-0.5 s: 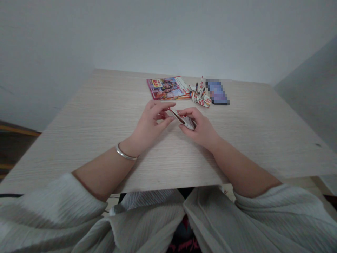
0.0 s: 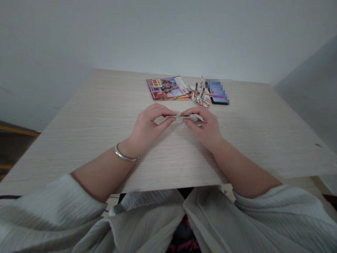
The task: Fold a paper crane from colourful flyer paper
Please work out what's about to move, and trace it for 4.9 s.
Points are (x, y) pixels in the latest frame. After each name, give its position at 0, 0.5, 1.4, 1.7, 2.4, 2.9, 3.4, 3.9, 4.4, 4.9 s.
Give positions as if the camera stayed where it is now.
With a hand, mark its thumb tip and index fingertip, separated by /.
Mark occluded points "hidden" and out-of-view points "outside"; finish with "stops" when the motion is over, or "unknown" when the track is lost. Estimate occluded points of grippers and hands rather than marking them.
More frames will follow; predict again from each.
folded red and white flyer paper: (179, 117) (179, 121) (179, 122) (178, 123) (177, 125) (178, 124) (178, 123) (178, 122) (180, 116) (178, 111)
left hand: (175, 118)/(176, 117) (179, 121)/(178, 121) (177, 124)/(174, 127) (177, 123)/(173, 128) (176, 125)/(172, 128) (176, 125)/(172, 129) (176, 125)/(171, 129) (175, 124)/(170, 129) (169, 117)/(170, 118) (164, 114)/(163, 106)
right hand: (182, 120)/(182, 117) (181, 121)/(180, 119) (179, 122)/(180, 125) (180, 122)/(180, 125) (180, 124)/(180, 127) (181, 125)/(180, 127) (183, 125)/(182, 126) (185, 124)/(183, 125) (190, 116)/(187, 112) (190, 117)/(193, 103)

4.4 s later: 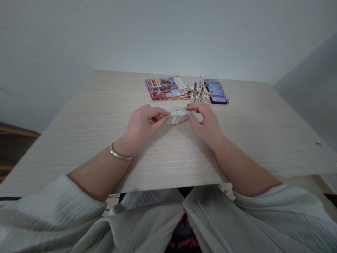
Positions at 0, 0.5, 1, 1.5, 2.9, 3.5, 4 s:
folded red and white flyer paper: (179, 115) (177, 110) (176, 112) (178, 115) (176, 119) (174, 123) (177, 125)
left hand: (168, 117)/(168, 118) (163, 113)/(162, 106) (164, 115)/(162, 117) (167, 121)/(168, 122) (167, 124)/(171, 105) (171, 125)/(158, 93) (170, 129)/(175, 120)
right hand: (188, 115)/(186, 111) (188, 116)/(192, 102) (180, 124)/(181, 115) (185, 119)/(184, 119) (182, 122)/(182, 116) (179, 126)/(179, 119) (182, 125)/(179, 116)

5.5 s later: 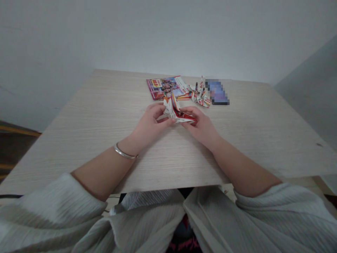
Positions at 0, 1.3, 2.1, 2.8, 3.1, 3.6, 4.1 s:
right hand: (179, 124)/(179, 112) (185, 111)/(189, 113) (183, 118)/(188, 114) (179, 118)/(183, 118) (177, 120)/(183, 118) (176, 127)/(178, 117) (176, 127)/(177, 116)

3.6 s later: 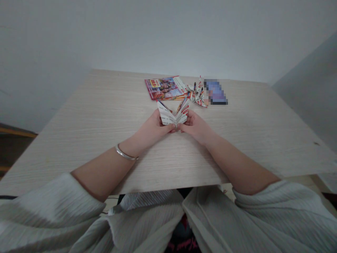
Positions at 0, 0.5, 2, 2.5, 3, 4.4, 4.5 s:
folded red and white flyer paper: (175, 117) (175, 116) (176, 115) (176, 117) (177, 122) stops
left hand: (178, 126)/(173, 114) (178, 127)/(172, 110) (179, 124)/(174, 115) (177, 128)/(177, 120) (176, 119)/(170, 119) (177, 124)/(175, 123) (177, 127)/(174, 126)
right hand: (175, 126)/(176, 117) (175, 127)/(176, 115) (174, 120)/(179, 117) (174, 121)/(179, 120) (176, 118)/(180, 116) stops

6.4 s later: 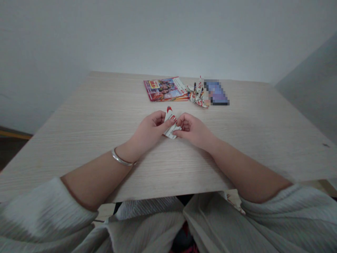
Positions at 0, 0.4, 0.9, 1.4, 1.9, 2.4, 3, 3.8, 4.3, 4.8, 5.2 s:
folded red and white flyer paper: (171, 125) (169, 129) (167, 134) (176, 124) (180, 120) (183, 121) (180, 125) (174, 121) (177, 120) (174, 124) (174, 125)
left hand: (177, 121)/(172, 123) (172, 116)/(170, 124) (169, 114)/(165, 125) (174, 126)/(174, 112) (176, 138)/(183, 130) (174, 140)/(181, 131) (172, 139)/(180, 133) (165, 132)/(171, 129) (164, 134)/(171, 130) (165, 131)/(170, 126) (166, 131)/(168, 128)
right hand: (171, 135)/(178, 127) (169, 135)/(177, 126) (167, 140)/(175, 130) (176, 130)/(180, 125) (185, 123)/(185, 122) (187, 119)/(186, 117) (180, 125)/(177, 113) (179, 130)/(168, 119) (183, 121)/(181, 109) (179, 130)/(173, 127) (177, 130)/(176, 130)

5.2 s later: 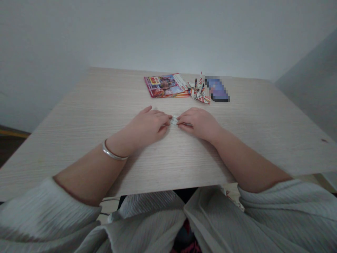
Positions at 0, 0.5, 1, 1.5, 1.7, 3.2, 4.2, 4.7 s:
right hand: (179, 126)/(177, 126) (176, 121)/(177, 122) (187, 125)/(188, 126) (187, 123)/(185, 119) (181, 126)/(178, 120) (196, 123)/(193, 123) (180, 124)/(180, 123) (186, 118)/(181, 121)

